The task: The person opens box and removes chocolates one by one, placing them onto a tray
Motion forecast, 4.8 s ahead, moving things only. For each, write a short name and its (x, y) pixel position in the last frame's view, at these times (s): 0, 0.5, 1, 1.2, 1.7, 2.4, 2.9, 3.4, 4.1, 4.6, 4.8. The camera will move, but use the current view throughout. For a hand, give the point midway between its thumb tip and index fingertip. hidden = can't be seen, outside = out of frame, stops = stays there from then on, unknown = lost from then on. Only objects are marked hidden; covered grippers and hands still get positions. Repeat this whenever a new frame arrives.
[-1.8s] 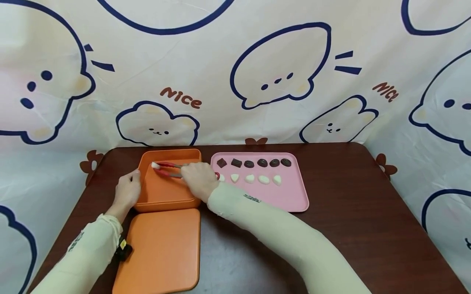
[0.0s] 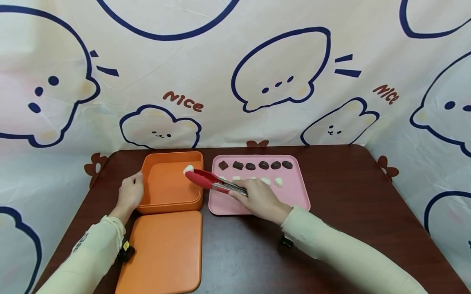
red-tipped metal tongs: (218, 184) (238, 187) (256, 189) (262, 191) (278, 192) (311, 193) (317, 199) (319, 193) (325, 186) (333, 182) (337, 184)
white chocolate piece: (188, 169) (208, 169) (226, 171) (232, 172) (249, 172) (282, 172) (288, 179) stops
right hand: (224, 191) (244, 191) (261, 196) (267, 200) (285, 200) (316, 198) (322, 202) (325, 199) (331, 192) (336, 187) (339, 190)

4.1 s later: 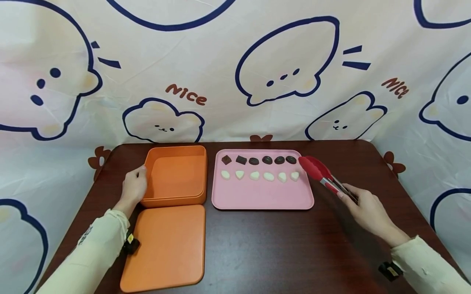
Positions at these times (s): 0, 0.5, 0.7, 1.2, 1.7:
red-tipped metal tongs: (330, 182) (338, 179) (341, 180) (343, 183) hidden
right hand: (335, 188) (341, 184) (344, 186) (347, 190) unknown

